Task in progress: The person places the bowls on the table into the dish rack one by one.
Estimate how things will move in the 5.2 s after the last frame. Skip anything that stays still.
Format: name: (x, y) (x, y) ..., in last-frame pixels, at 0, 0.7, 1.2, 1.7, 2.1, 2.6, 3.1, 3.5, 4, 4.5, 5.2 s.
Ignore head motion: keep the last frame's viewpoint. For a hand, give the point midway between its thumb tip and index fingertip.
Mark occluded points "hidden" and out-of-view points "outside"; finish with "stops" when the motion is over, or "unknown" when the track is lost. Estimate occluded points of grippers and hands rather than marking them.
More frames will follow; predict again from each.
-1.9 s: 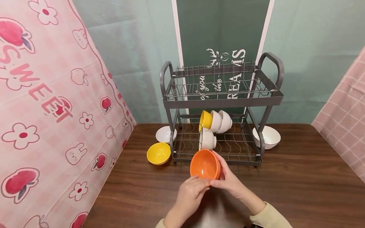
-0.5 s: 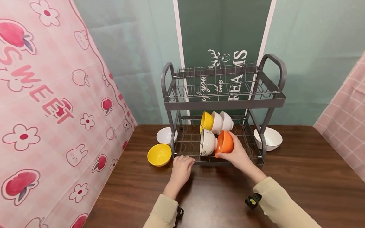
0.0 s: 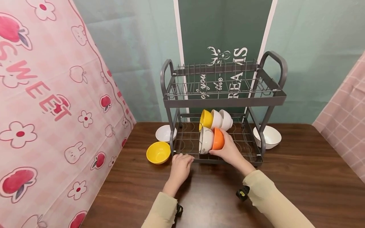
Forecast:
yellow bowl: (159, 153) (159, 153) (159, 153) (159, 153) (159, 153) (159, 152) (159, 153) (157, 154) (154, 152) (154, 143) (174, 143)
left hand: (197, 161) (198, 162) (198, 161) (199, 164) (184, 163) (168, 161) (165, 164) (164, 169) (163, 166) (166, 156) (185, 157)
right hand: (219, 141) (222, 141) (231, 148) (234, 165) (235, 168) (236, 169) (236, 168) (236, 169) (237, 169) (236, 164) (229, 161)

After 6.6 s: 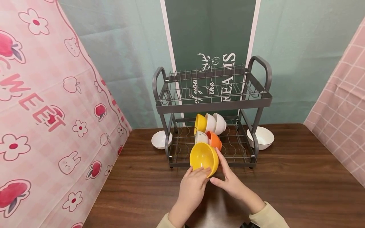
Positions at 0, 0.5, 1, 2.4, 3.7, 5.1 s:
yellow bowl: (204, 159) (210, 163) (213, 166) (238, 146) (228, 145) (222, 145)
left hand: (215, 177) (219, 181) (220, 183) (191, 164) stops
right hand: (218, 165) (221, 167) (223, 169) (243, 148) (231, 146) (222, 146)

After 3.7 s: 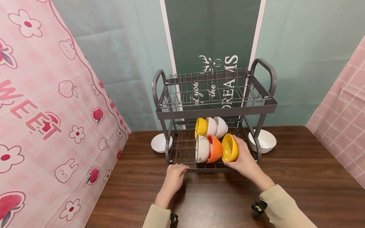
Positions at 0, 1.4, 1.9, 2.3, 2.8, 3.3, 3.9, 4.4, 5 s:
left hand: (191, 171) (191, 170) (191, 171) (191, 171) (191, 171) (192, 171) (189, 169) (163, 156) (167, 151)
right hand: (233, 151) (224, 150) (225, 151) (225, 151) (228, 151) (235, 158) (237, 170) stops

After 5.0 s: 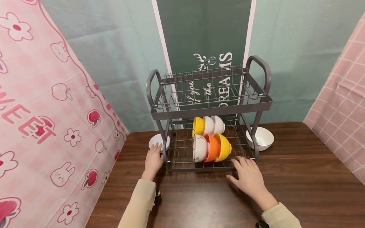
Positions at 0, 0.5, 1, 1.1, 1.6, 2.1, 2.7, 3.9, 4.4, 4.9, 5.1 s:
small white bowl: (158, 142) (157, 145) (155, 146) (154, 146) (151, 145) (150, 144) (155, 143) (207, 152) (214, 158) (223, 152) (232, 147)
left hand: (165, 151) (162, 159) (158, 160) (158, 160) (158, 159) (157, 157) (163, 157) (210, 170) (216, 176) (204, 167) (196, 166)
right hand: (234, 171) (234, 171) (235, 171) (235, 171) (235, 171) (237, 164) (234, 158) (219, 161) (222, 162) (232, 157) (239, 152)

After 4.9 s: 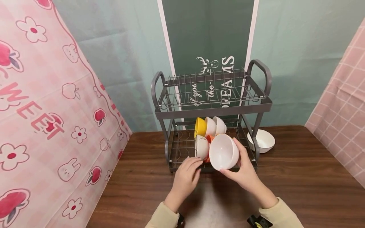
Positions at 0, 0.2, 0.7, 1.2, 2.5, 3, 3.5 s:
small white bowl: (224, 152) (232, 147) (243, 145) (240, 148) (233, 147) stops
left hand: (206, 166) (198, 165) (196, 169) stops
right hand: (232, 156) (240, 152) (247, 149) (241, 151) (234, 150) (235, 149) (239, 147)

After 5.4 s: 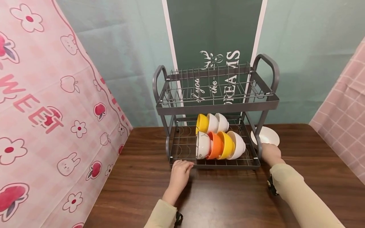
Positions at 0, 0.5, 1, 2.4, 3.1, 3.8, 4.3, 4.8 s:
white ribbed bowl with dark rim: hidden (277, 128) (283, 125) (251, 137) (221, 151) (210, 150) (213, 152) (229, 143)
left hand: (197, 167) (197, 167) (197, 167) (213, 155) (211, 154) (204, 158) (208, 160) (202, 156)

